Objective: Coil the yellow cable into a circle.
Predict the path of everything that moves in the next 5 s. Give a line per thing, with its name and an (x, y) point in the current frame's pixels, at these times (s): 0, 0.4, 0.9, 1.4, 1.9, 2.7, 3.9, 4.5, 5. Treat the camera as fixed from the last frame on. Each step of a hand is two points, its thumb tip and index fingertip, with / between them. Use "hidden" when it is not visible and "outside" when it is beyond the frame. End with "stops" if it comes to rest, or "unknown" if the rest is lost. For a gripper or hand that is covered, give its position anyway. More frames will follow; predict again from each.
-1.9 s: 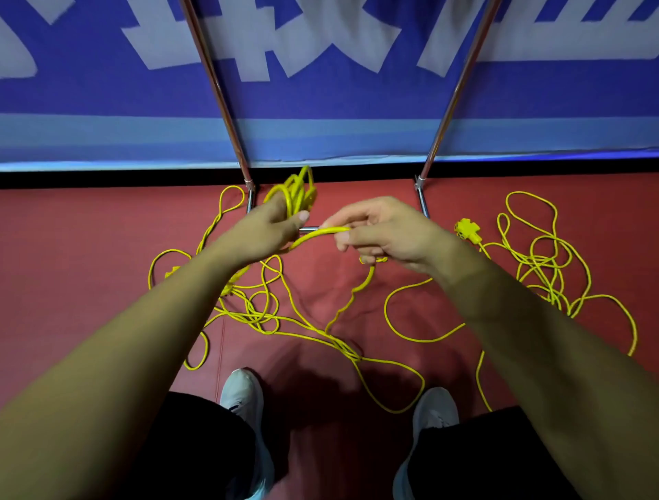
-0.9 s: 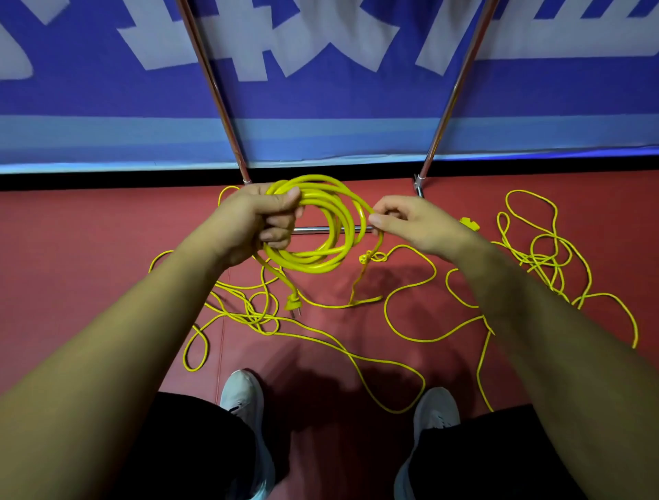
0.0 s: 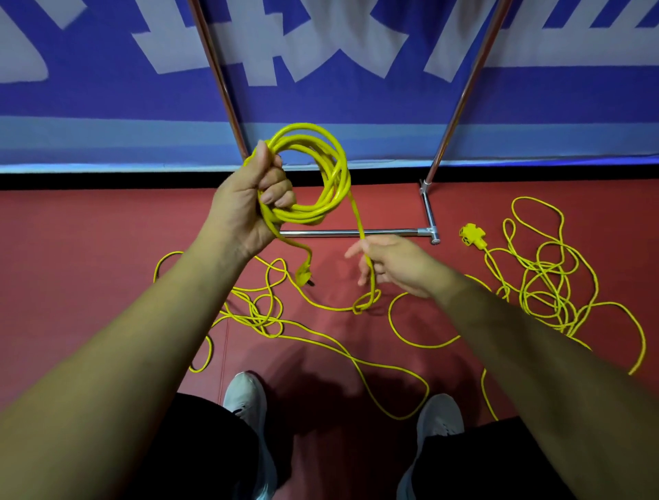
yellow extension cable: (307, 177) (296, 174) (289, 176) (320, 252) (316, 267) (305, 172) (226, 160) (301, 226) (327, 276)
left hand: (267, 146)/(281, 163) (281, 160)/(286, 152) (316, 190)/(307, 186) (323, 255)/(318, 255) (332, 264)/(319, 265) (267, 145)/(276, 158) (240, 158)/(232, 157) (305, 244)/(302, 243) (352, 269)/(322, 268)
right hand: (360, 241)/(347, 257) (331, 266)/(315, 272) (330, 279)/(313, 273) (357, 256)/(345, 254) (378, 231)/(388, 226) (378, 243)/(375, 252) (366, 249)/(363, 259) (355, 231)/(341, 242) (381, 204)/(379, 215)

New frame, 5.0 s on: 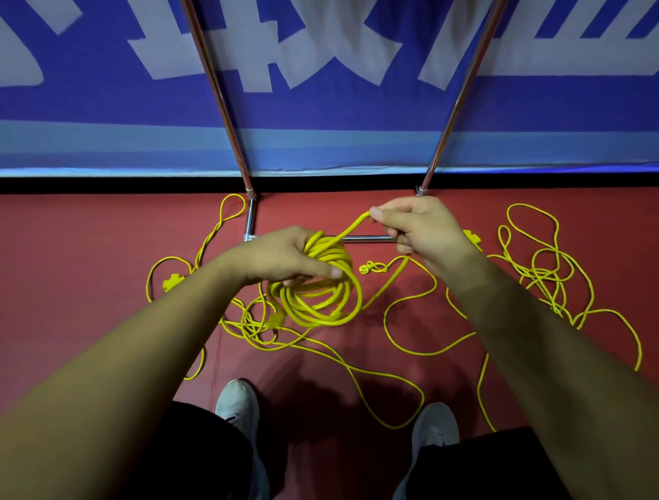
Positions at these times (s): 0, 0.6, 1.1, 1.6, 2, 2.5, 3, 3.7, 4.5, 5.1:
yellow extension cable: (317, 282) (305, 194) (284, 181) (272, 178) (310, 228) (317, 277) (301, 273) (314, 213) (277, 187) (251, 167)
left hand: (342, 275)/(312, 274) (270, 159)/(280, 178) (258, 163)/(260, 158) (300, 193)/(283, 186) (315, 250)/(305, 239) (342, 290)/(317, 282) (298, 266)/(297, 265) (286, 177)/(297, 192) (273, 170)/(272, 171) (276, 180)/(258, 166)
right hand: (373, 210)/(371, 221) (358, 258)/(355, 249) (342, 269)/(335, 278) (306, 295)/(288, 263) (340, 273)/(319, 266) (349, 253)/(350, 239) (366, 249)/(363, 251) (358, 251)/(359, 262) (335, 267)/(324, 277) (314, 292)/(293, 276)

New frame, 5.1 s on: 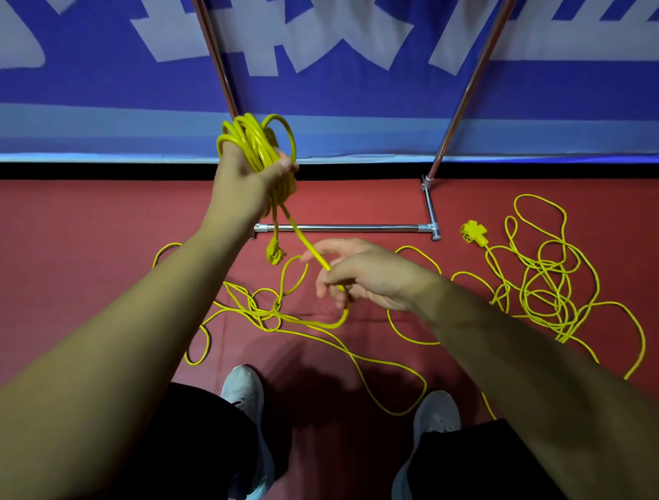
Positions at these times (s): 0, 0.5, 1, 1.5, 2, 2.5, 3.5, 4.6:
yellow extension cable: (259, 152) (298, 181) (323, 257) (329, 244) (320, 198) (327, 208) (342, 277) (324, 211)
left hand: (285, 165)/(266, 150) (316, 214)/(300, 194) (347, 227)/(330, 255) (324, 222)/(320, 228) (294, 174)/(301, 182) (290, 204)/(310, 202) (332, 275)/(333, 275) (324, 186)/(313, 193)
right hand: (322, 279)/(301, 263) (335, 268)/(310, 257) (365, 230)/(358, 223) (373, 230)/(367, 225) (377, 191)/(358, 225) (351, 208)/(331, 223) (348, 259)/(355, 258) (368, 214)/(359, 212)

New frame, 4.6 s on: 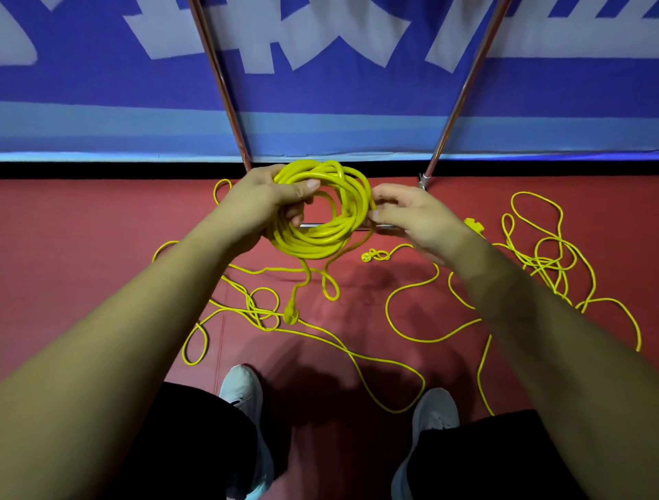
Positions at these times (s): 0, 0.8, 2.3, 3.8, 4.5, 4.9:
yellow extension cable: (322, 209) (292, 164) (240, 146) (261, 158) (303, 167) (273, 155)
left hand: (322, 184)/(311, 192) (266, 140)/(274, 147) (231, 139)/(227, 136) (265, 145)/(267, 159) (290, 147)/(293, 154) (255, 134)/(259, 141)
right hand: (366, 213)/(357, 211) (359, 238)/(355, 238) (378, 273)/(365, 278) (333, 280)/(319, 280) (315, 263)/(312, 256) (339, 257)/(342, 268)

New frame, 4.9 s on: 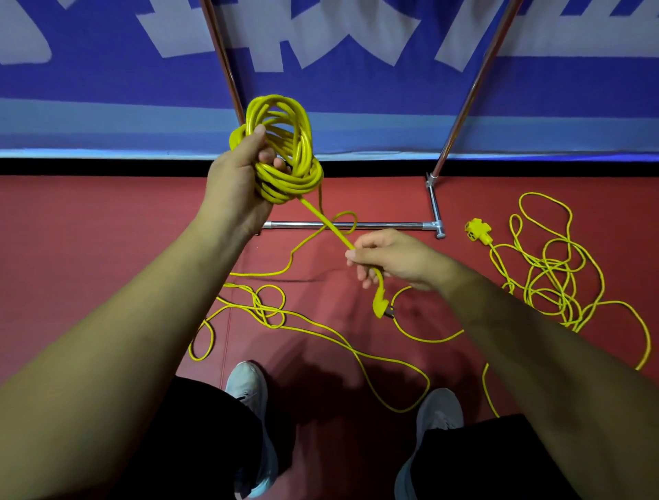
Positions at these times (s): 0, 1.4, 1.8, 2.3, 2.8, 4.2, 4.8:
yellow extension cable: (283, 153) (333, 210) (323, 197) (306, 176) (299, 166) (321, 171) (300, 186)
left hand: (265, 132)/(269, 138) (323, 170)/(324, 199) (303, 149)/(308, 186) (289, 143)/(297, 155) (279, 145)/(287, 147) (323, 159)/(320, 166) (310, 179)/(304, 188)
right hand: (347, 255)/(350, 266) (387, 228)/(376, 220) (333, 263)/(325, 246) (345, 271)/(341, 273) (397, 248)/(396, 251) (422, 230)/(403, 212) (425, 194)/(418, 189)

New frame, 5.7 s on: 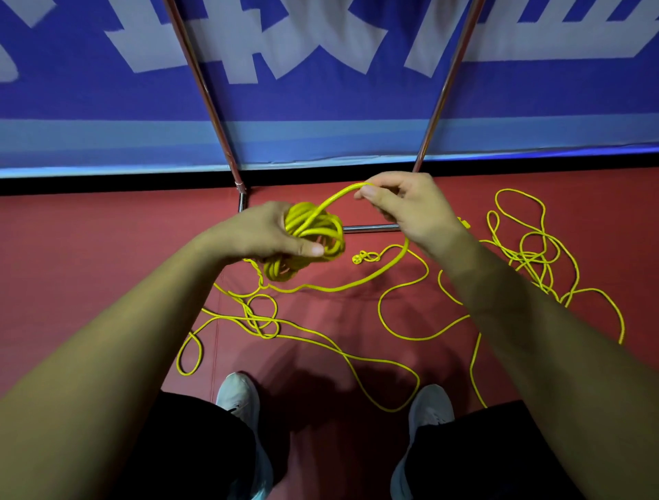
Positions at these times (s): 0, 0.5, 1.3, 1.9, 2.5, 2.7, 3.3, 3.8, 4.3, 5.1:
yellow extension cable: (307, 237) (307, 193) (261, 155) (257, 183) (302, 252) (314, 259) (281, 207) (244, 198) (296, 260) (287, 168)
left hand: (326, 249)/(311, 244) (293, 182)/(297, 182) (240, 150)/(237, 153) (264, 191)/(255, 200) (314, 252)/(313, 256) (329, 247)/(318, 258) (287, 201)/(275, 200) (251, 189)/(243, 198) (312, 262)/(289, 262) (268, 157)/(274, 161)
right hand: (365, 189)/(358, 197) (372, 215)/(367, 215) (332, 255)/(326, 256) (311, 291)/(302, 282) (343, 260)/(318, 256) (352, 233)/(337, 225) (339, 271)/(327, 264) (360, 235)/(347, 238) (401, 190)/(390, 190) (353, 254)/(352, 251)

